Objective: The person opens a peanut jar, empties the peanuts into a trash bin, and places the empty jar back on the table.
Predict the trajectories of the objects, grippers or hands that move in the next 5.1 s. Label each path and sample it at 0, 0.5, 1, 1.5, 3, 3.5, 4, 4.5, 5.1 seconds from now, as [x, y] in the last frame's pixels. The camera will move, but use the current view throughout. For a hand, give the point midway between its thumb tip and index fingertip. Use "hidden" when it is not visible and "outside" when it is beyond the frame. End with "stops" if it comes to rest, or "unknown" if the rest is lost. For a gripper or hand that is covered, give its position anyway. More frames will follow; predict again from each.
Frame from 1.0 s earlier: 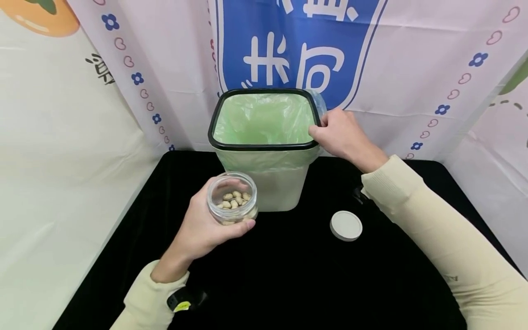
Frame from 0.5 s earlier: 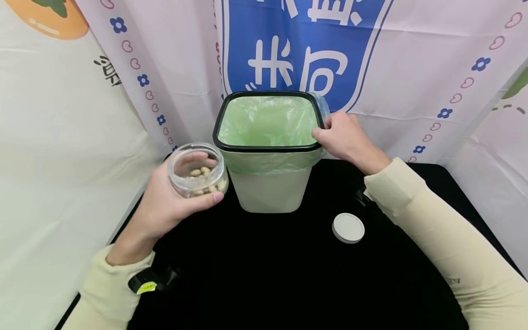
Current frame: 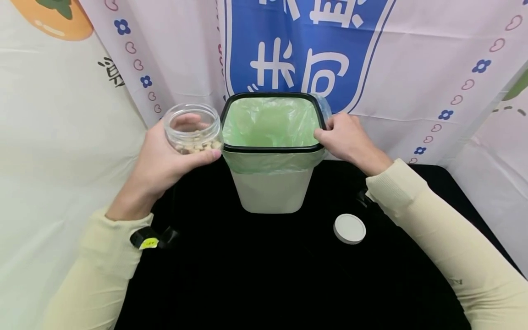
clear plastic jar: [194, 131] [206, 106] [220, 98] [224, 98] [239, 100] [240, 99] [241, 99] [244, 102] [246, 103]
bunch of peanuts: [198, 144] [208, 120] [221, 110] [222, 110] [231, 113] [232, 112] [233, 111] [235, 113] [236, 114]
left hand: [204, 136] [213, 114] [220, 104] [221, 105] [228, 104] [228, 103] [228, 105] [228, 104] [227, 101]

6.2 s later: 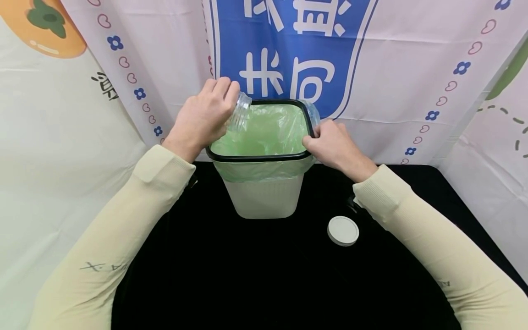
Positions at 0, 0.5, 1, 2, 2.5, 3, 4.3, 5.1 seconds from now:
clear plastic jar: [238, 111] [239, 111] [242, 112] [244, 117] [249, 120] [251, 126] [252, 122] [243, 117]
left hand: [219, 99] [224, 93] [227, 92] [224, 95] [234, 97] [247, 100] [237, 99] [222, 104]

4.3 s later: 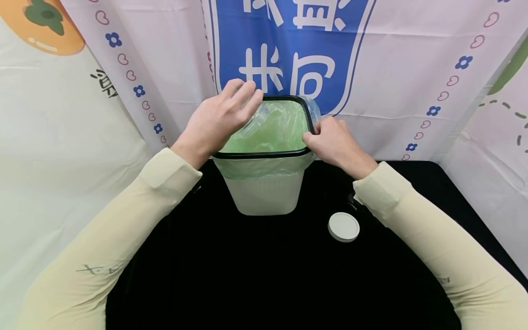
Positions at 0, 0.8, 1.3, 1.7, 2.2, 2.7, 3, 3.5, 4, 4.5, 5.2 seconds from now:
clear plastic jar: [252, 119] [242, 114] [241, 111] [241, 110] [242, 110] [243, 111] [243, 110] [243, 111] [245, 117] [248, 124] [247, 134]
left hand: [236, 96] [221, 101] [226, 110] [228, 112] [230, 115] [233, 116] [235, 117] [238, 119] [242, 125] [246, 131] [253, 141]

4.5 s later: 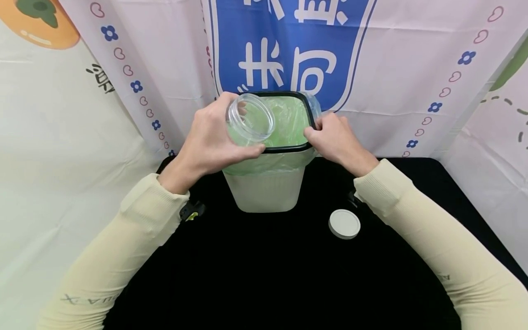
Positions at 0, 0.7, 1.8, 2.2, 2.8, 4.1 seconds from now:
clear plastic jar: [249, 121] [248, 130] [265, 192] [270, 209] [275, 223] hidden
left hand: [247, 127] [255, 138] [270, 197] [274, 214] [276, 224] unknown

